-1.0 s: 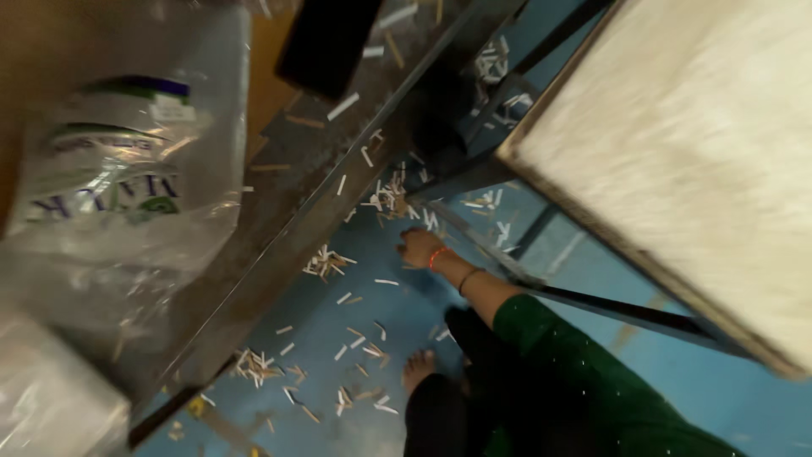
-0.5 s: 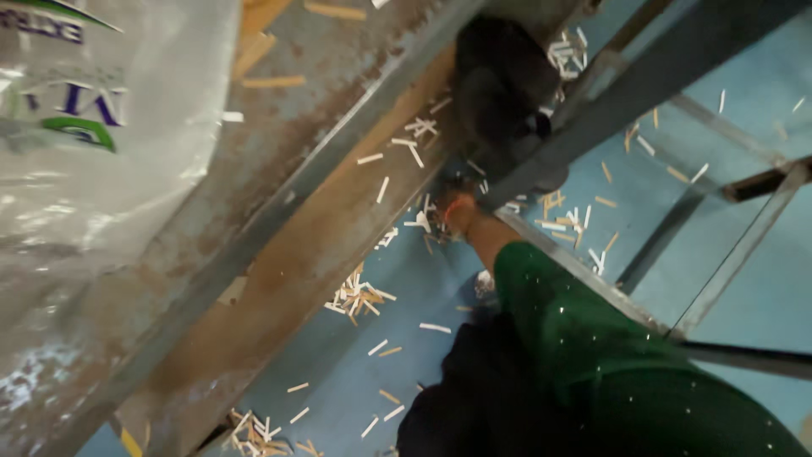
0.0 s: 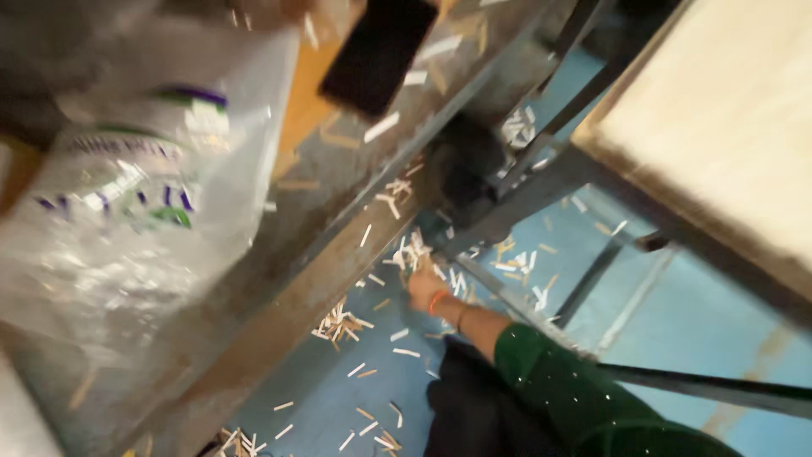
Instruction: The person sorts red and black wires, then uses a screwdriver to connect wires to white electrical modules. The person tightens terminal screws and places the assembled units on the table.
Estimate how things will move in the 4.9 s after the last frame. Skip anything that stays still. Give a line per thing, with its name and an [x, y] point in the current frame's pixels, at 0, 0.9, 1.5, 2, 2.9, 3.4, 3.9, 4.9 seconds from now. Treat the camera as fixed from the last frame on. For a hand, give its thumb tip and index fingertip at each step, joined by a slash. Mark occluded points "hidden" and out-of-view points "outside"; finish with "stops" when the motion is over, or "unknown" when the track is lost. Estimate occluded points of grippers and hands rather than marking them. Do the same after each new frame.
left hand: [140, 377]/[103, 336] outside outside outside outside outside [678, 377]/[588, 320] [758, 377]/[696, 303]
right hand: [413, 301]/[416, 282] outside outside [795, 354]/[796, 305] [723, 311]/[716, 281] outside unknown

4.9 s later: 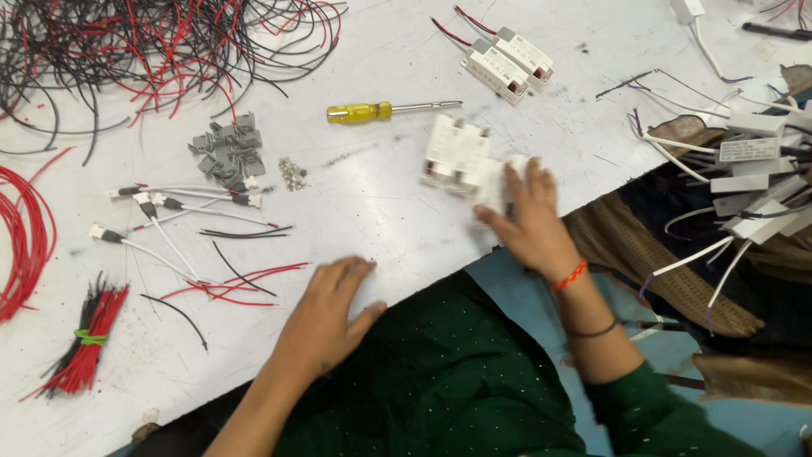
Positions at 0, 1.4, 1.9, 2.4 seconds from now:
yellow-handled screwdriver: [390, 110] [390, 110] [398, 91] [455, 152]
white electrical module with red terminal: [441, 151] [315, 162] stops
white electrical module: [469, 159] [307, 225] stops
white electrical module: [492, 188] [341, 243] stops
white electrical module: [519, 182] [355, 274] stops
left hand: [380, 305]/[365, 261] [234, 278]/[232, 265] [259, 270]/[252, 267] [276, 270]/[277, 262]
right hand: [483, 213]/[509, 167] [361, 184]/[346, 145] [405, 100]/[387, 69] [430, 168]/[497, 100]

